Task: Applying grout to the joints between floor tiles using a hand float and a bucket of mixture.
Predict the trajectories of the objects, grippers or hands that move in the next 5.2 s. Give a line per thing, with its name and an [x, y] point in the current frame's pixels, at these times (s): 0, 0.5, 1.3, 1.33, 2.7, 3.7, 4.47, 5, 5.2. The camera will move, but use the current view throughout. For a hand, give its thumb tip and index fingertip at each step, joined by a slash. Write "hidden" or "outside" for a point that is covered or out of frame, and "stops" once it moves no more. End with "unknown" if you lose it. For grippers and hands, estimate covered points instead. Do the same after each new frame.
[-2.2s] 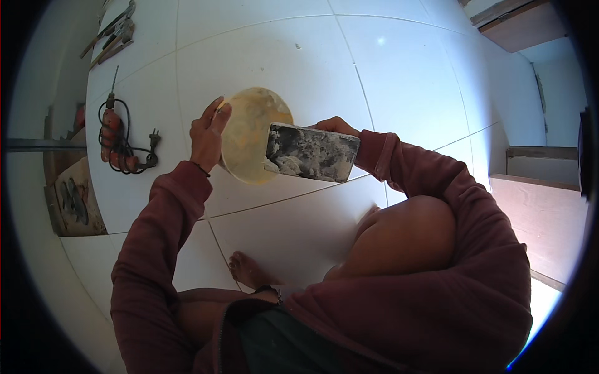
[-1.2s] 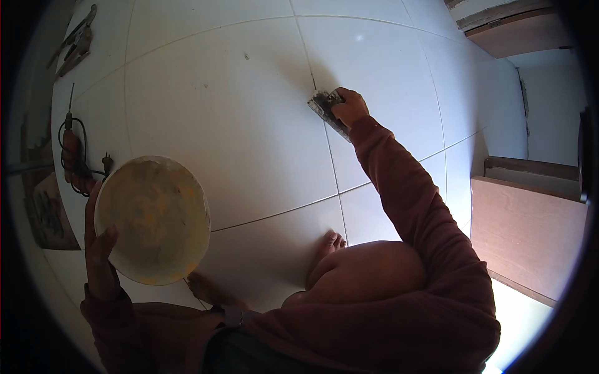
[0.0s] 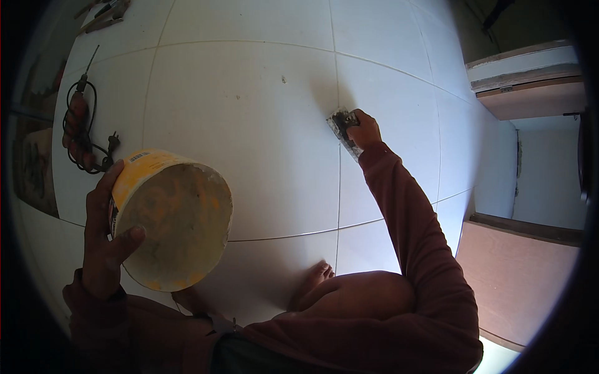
yellow plastic bucket: [170, 220] [175, 215] [179, 221] [179, 220] [164, 228] [169, 231] [183, 231] [175, 236] [171, 238]
rectangular grout float: [346, 132] [351, 129] [341, 170] [343, 164] [352, 188] [355, 176] [346, 125] [336, 191] [340, 187]
left hand: [141, 237]/[121, 165] [148, 228]/[127, 161] [153, 244]/[127, 164] [151, 243]/[126, 164] [141, 248]/[115, 168] [149, 257]/[121, 174] [161, 249]/[138, 173] [149, 257]/[127, 174] [147, 261]/[124, 181]
right hand: [353, 132]/[351, 126] [362, 132]/[347, 121] [348, 169]/[344, 155] [351, 165]/[348, 151] [360, 180]/[344, 170] [362, 183]/[348, 172] [355, 120]/[345, 113] [344, 194]/[342, 182] [344, 195]/[342, 182]

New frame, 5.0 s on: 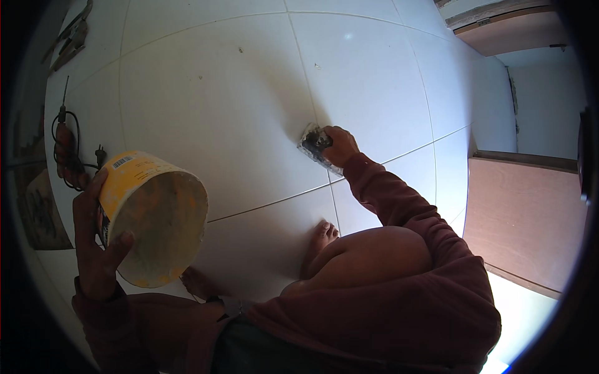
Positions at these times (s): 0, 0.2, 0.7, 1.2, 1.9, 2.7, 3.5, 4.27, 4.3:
yellow plastic bucket: [153, 218] [151, 221] [164, 209] [153, 220] [155, 224] [156, 212] [231, 159] [223, 156] [222, 154]
rectangular grout float: [319, 149] [322, 143] [318, 71] [334, 171] [317, 141] [319, 134] [237, 178] [331, 178] [345, 176]
left hand: [130, 241]/[103, 173] [132, 248]/[102, 180] [144, 225]/[118, 167] [133, 239]/[106, 178] [129, 243]/[103, 178] [126, 212]/[108, 167] [207, 150]/[195, 120] [195, 130]/[189, 110] [197, 127]/[190, 108]
right hand: [328, 149]/[323, 138] [328, 150]/[323, 138] [331, 70]/[323, 63] [341, 166]/[325, 157] [320, 146]/[322, 133] [327, 136]/[317, 124] [230, 166]/[226, 161] [351, 178]/[323, 165] [359, 180]/[333, 163]

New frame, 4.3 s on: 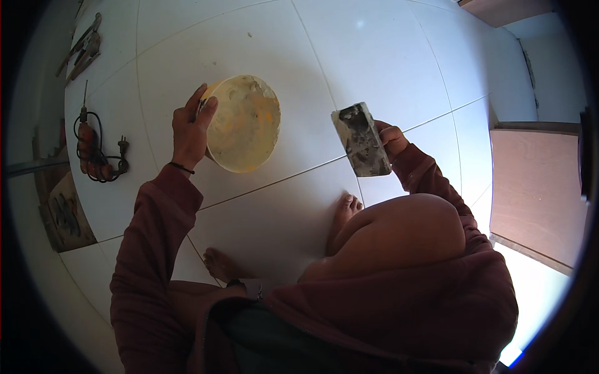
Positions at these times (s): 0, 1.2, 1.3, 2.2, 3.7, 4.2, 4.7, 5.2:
yellow plastic bucket: [240, 123] [246, 116] [248, 118] [246, 113] [250, 119] [246, 110] [248, 116] [249, 115]
rectangular grout float: [361, 140] [350, 159] [355, 157] [354, 133] [369, 171] [343, 125] [356, 149] [345, 94]
left hand: [215, 98]/[209, 86] [229, 83]/[218, 79] [231, 83]/[220, 78] [230, 83]/[220, 79] [236, 88]/[223, 80] [230, 81]/[221, 77] [230, 83]/[219, 78] [231, 86]/[219, 81]
right hand: [376, 143]/[349, 128] [359, 151]/[352, 139] [358, 155]/[351, 144] [358, 142]/[349, 129] [373, 160]/[358, 154] [352, 129]/[345, 118] [359, 142]/[345, 136] [354, 99]/[342, 89]

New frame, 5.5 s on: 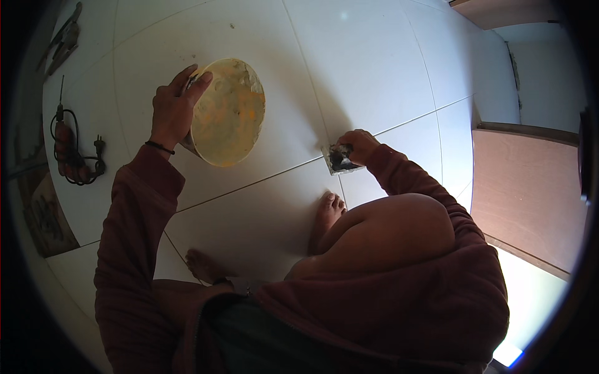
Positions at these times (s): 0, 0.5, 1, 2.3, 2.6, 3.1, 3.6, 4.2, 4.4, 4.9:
rectangular grout float: [344, 158] [239, 146] [244, 166] [349, 168] [346, 174] [360, 166] [364, 167] [369, 160] [370, 163] [322, 179]
left hand: [208, 76]/[198, 70] [212, 101]/[197, 82] [200, 110]/[185, 88] [207, 66]/[201, 66] [208, 65]/[203, 65] [210, 66]/[203, 65] [209, 65]/[202, 65] [206, 67]/[201, 66] [204, 65]/[201, 66] [198, 65]/[200, 66]
right hand: [350, 153]/[337, 145] [229, 132]/[224, 127] [244, 144]/[250, 146] [357, 167]/[344, 156] [352, 168]/[340, 157] [368, 159]/[357, 147] [372, 164]/[361, 151] [374, 158]/[364, 148] [376, 159]/[366, 147] [331, 175]/[318, 159]

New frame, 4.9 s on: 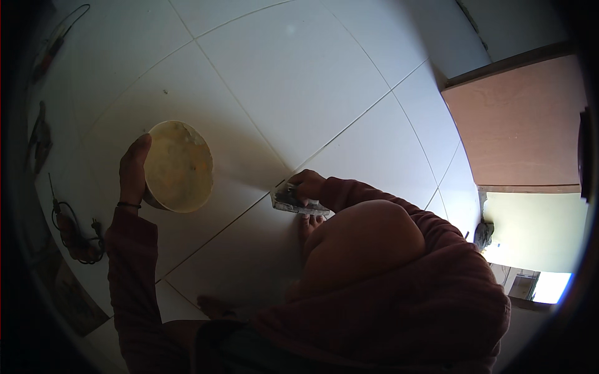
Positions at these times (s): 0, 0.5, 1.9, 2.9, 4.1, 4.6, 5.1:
yellow plastic bucket: [177, 166] [188, 170] [185, 160] [186, 161] [191, 173] [188, 173] [183, 165]
rectangular grout float: [297, 199] [235, 184] [355, 149] [356, 146] [209, 189] [221, 186] [372, 131]
left hand: [147, 136]/[152, 135] [161, 142]/[157, 137] [161, 121]/[161, 124] [161, 118]/[165, 123] [174, 152]/[159, 143] [169, 158]/[156, 148] [157, 130]/[158, 132]
right hand: [303, 193]/[288, 181] [244, 192]/[226, 193] [359, 153]/[346, 142] [362, 144]/[349, 137] [193, 176]/[200, 173] [212, 169]/[208, 175] [380, 134]/[365, 115]

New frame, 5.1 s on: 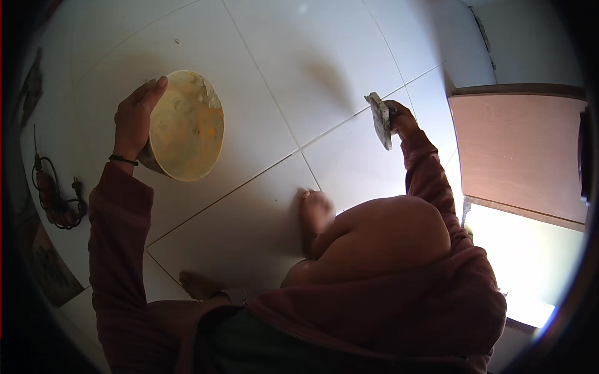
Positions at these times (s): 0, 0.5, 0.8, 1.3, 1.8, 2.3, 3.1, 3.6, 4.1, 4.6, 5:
yellow plastic bucket: [183, 126] [184, 119] [183, 114] [184, 117] [183, 117] [172, 115] [177, 112] [177, 114] [177, 110] [183, 126] [178, 127]
rectangular grout float: [380, 121] [367, 123] [368, 122] [359, 117] [374, 115] [377, 108] [375, 106] [382, 119] [339, 134] [223, 131] [268, 132]
left hand: [161, 83]/[159, 87] [162, 65]/[173, 81] [164, 58]/[177, 76] [167, 60]/[181, 79] [165, 58]/[176, 76] [154, 57]/[168, 75] [160, 55]/[176, 76] [161, 56]/[177, 76] [162, 51]/[179, 73] [150, 88]/[157, 96] [146, 89]/[158, 97]
right hand: [388, 125]/[375, 103] [375, 126]/[363, 117] [377, 122]/[365, 114] [371, 119]/[362, 108] [382, 116]/[372, 106] [383, 114]/[375, 104] [379, 110]/[373, 101] [389, 114]/[380, 106] [347, 133]/[338, 124] [230, 136]/[208, 129] [270, 146]/[252, 150]

